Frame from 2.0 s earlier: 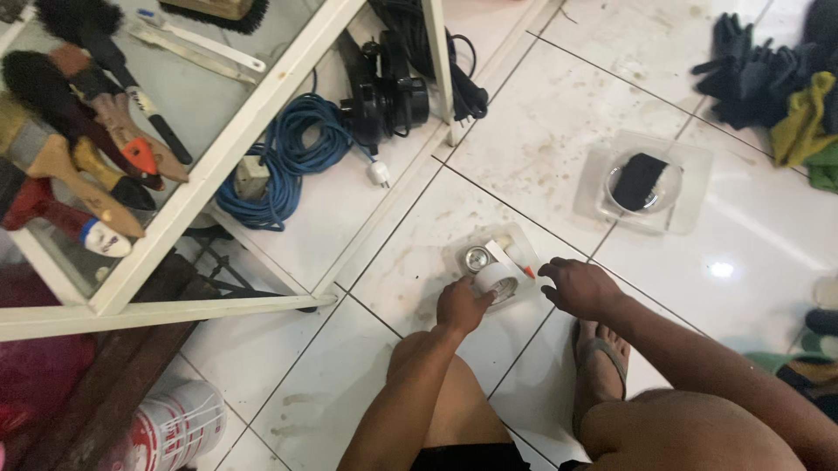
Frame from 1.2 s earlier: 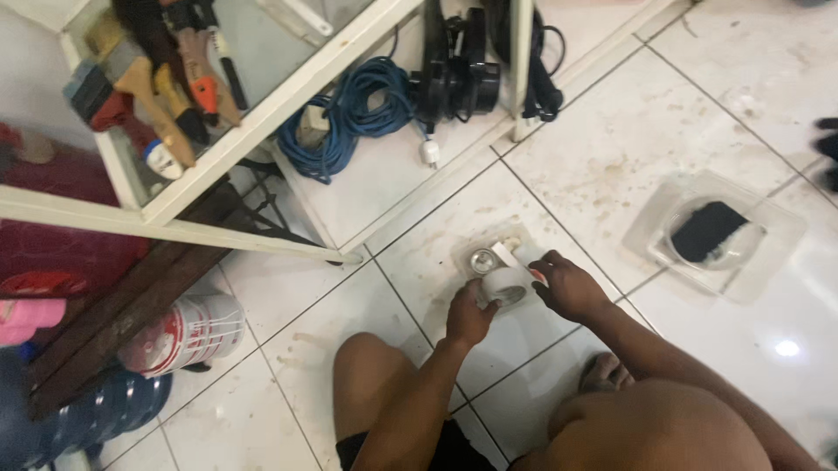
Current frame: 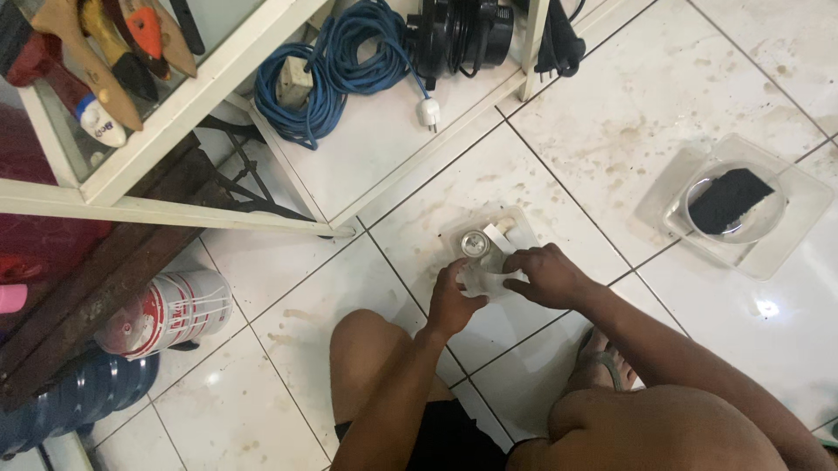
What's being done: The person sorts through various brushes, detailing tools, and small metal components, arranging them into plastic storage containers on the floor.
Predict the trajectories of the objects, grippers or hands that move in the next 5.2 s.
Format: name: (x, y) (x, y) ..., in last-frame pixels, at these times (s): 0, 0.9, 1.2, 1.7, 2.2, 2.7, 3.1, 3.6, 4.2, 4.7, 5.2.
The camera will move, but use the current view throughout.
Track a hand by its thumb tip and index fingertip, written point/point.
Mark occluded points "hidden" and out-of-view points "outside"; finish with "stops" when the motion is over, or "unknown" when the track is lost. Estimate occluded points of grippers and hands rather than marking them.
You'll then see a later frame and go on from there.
grey tape roll: (482, 279) (485, 274) (489, 276) (579, 210) (588, 215) stops
small metal can: (474, 243) (474, 243) (474, 243) (465, 239) (492, 241) (585, 202) (638, 183) stops
flat white block: (499, 239) (499, 239) (499, 239) (499, 239) (499, 239) hidden hidden hidden hidden hidden (514, 254)
left hand: (486, 295)/(467, 259) (475, 280)/(461, 263) (473, 274)/(469, 270) (478, 263)/(452, 240) (499, 255)/(479, 236) (524, 247)/(517, 225) (519, 255)/(510, 234) (520, 258)/(510, 230) (514, 267)/(508, 257) (487, 276)/(497, 254) (492, 268)/(492, 263)
right hand: (506, 282)/(503, 273) (515, 261)/(511, 250) (499, 275)/(507, 260) (604, 212)/(607, 204) (555, 219)/(563, 206) (564, 221)/(583, 182) (633, 198)/(643, 161) (627, 205)/(645, 166) (523, 265)/(514, 252) (641, 251)/(633, 242) (627, 242)/(626, 231)

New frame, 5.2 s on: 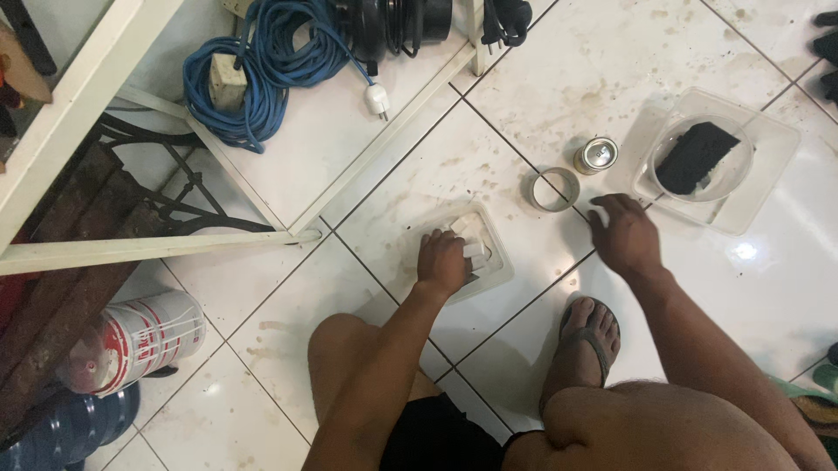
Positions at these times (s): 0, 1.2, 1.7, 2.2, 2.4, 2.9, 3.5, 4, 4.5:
flat white block: (471, 245) (429, 235) (451, 240) (453, 235) (455, 233) (434, 249) stops
flat dark metal tool: (470, 277) (470, 277) (452, 289) (461, 289) (475, 255) (482, 267) hidden hidden hidden
left hand: (462, 255)/(462, 250) (450, 245)/(447, 238) (447, 254)/(445, 244) (443, 255)/(444, 245) (447, 255)/(447, 241) (474, 283)/(473, 281) (468, 290)/(463, 295) (435, 280)/(439, 281) (505, 255)/(498, 249)
right hand: (593, 213)/(592, 201) (459, 226)/(460, 207) (467, 282)/(475, 278) (475, 281)/(476, 278) (483, 279)/(480, 277) (489, 251)/(480, 243) (465, 264)/(468, 260) (441, 260)/(434, 259) (547, 235)/(540, 224)

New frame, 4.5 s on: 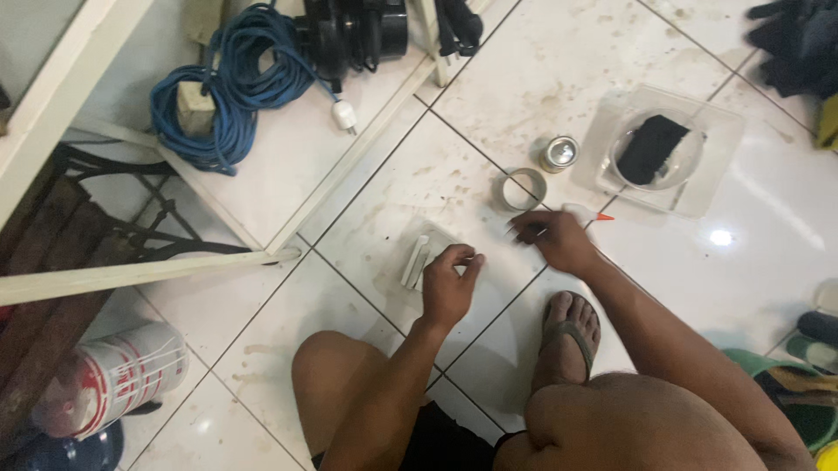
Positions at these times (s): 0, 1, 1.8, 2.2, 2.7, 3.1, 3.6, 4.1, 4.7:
small clear plastic container: (435, 268) (454, 269) (461, 264) (465, 259) (459, 246) (466, 226) stops
small metal can: (559, 153) (559, 153) (559, 153) (559, 153) (559, 153) (559, 153) (554, 158) (485, 204) (461, 257)
flat dark metal tool: hidden (460, 270) (460, 264) (460, 264) (457, 248) (455, 234) (452, 216) stops
red rubber band: (529, 230) (670, 194) stops
left hand: (481, 258)/(474, 253) (456, 280)/(438, 252) (445, 266)/(443, 257) (460, 279)/(452, 258) (446, 235)/(445, 229) (472, 246)/(460, 225) (498, 279)/(471, 210) (429, 244)/(427, 226) (445, 243)/(420, 221)
right hand: (521, 236)/(513, 226) (478, 268)/(483, 269) (470, 262)/(471, 251) (471, 270)/(463, 263) (494, 230)/(491, 221) (508, 228)/(505, 220) (570, 183)/(554, 137) (487, 231)/(492, 214) (469, 251)/(465, 234)

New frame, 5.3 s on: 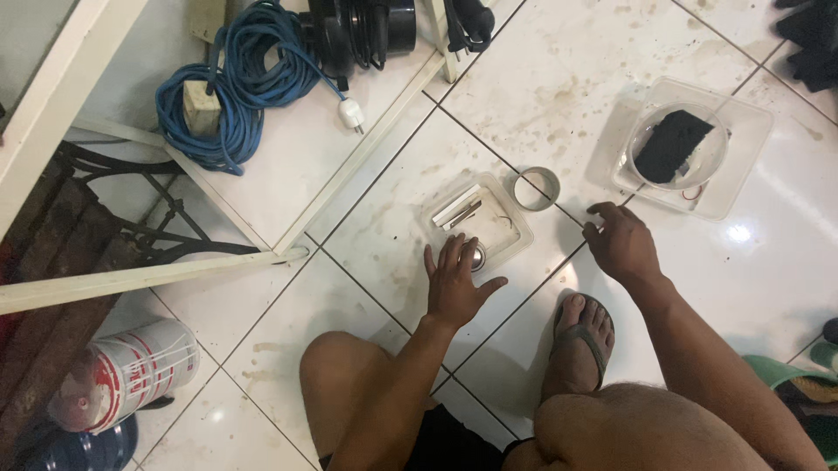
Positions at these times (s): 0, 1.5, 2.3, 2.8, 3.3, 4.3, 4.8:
small clear plastic container: (474, 225) (474, 225) (474, 225) (468, 232) (440, 241) (335, 326) hidden
grey tape roll: (536, 188) (534, 190) (626, 211) (625, 219) stops
glue bottle with orange tip: (596, 220) (488, 255) stops
left hand: (508, 279)/(475, 243) (494, 276)/(482, 237) (476, 255)/(455, 236) (445, 256)/(440, 238) (421, 259)/(424, 245) (426, 320)/(344, 284) (321, 327)/(189, 293)
right hand: (592, 225)/(593, 210) (549, 218)/(535, 197) (578, 224)/(587, 221) (523, 239)/(524, 227) (507, 233)/(507, 220) (464, 263)/(470, 246) (395, 262)/(401, 218)

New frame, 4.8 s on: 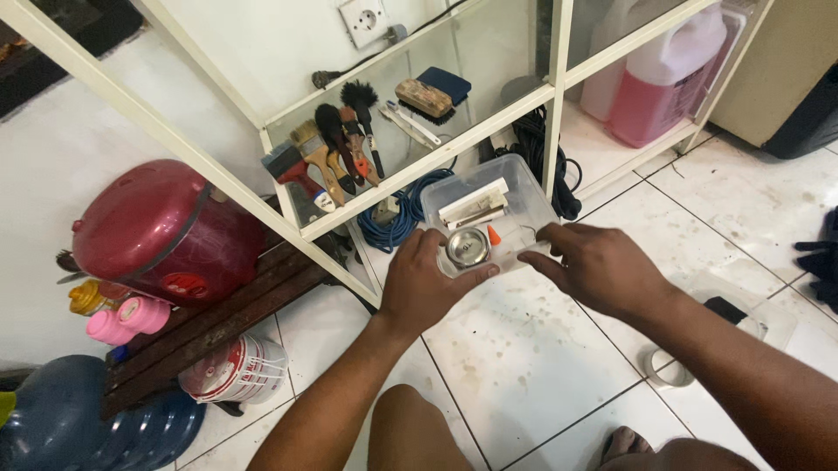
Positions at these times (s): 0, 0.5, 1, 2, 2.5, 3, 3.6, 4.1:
small clear plastic container: (487, 216) (430, 132) (389, 47) (286, 58) (275, 78) (280, 91) stops
left hand: (494, 272)/(445, 245) (444, 180)/(388, 163) (398, 75)/(351, 71) (295, 86)/(272, 85) (290, 115)/(266, 111) (287, 125)/(266, 124) (293, 128)/(276, 128) (296, 130)/(271, 125)
right hand: (530, 258)/(537, 242) (483, 157)/(491, 137) (434, 48)/(436, 34) (330, 64)/(334, 54) (317, 86)/(321, 87) (321, 95)/(325, 97) (326, 103)/(328, 102) (332, 100)/(330, 102)

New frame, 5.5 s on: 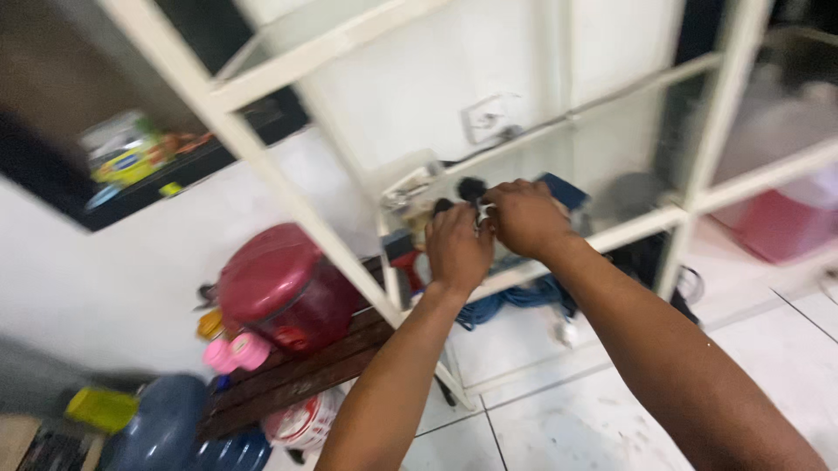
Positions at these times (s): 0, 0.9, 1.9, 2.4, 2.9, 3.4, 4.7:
left hand: (485, 223)/(477, 216) outside/(776, 466) outside outside outside outside outside
right hand: (490, 217)/(486, 205) outside outside outside outside outside outside

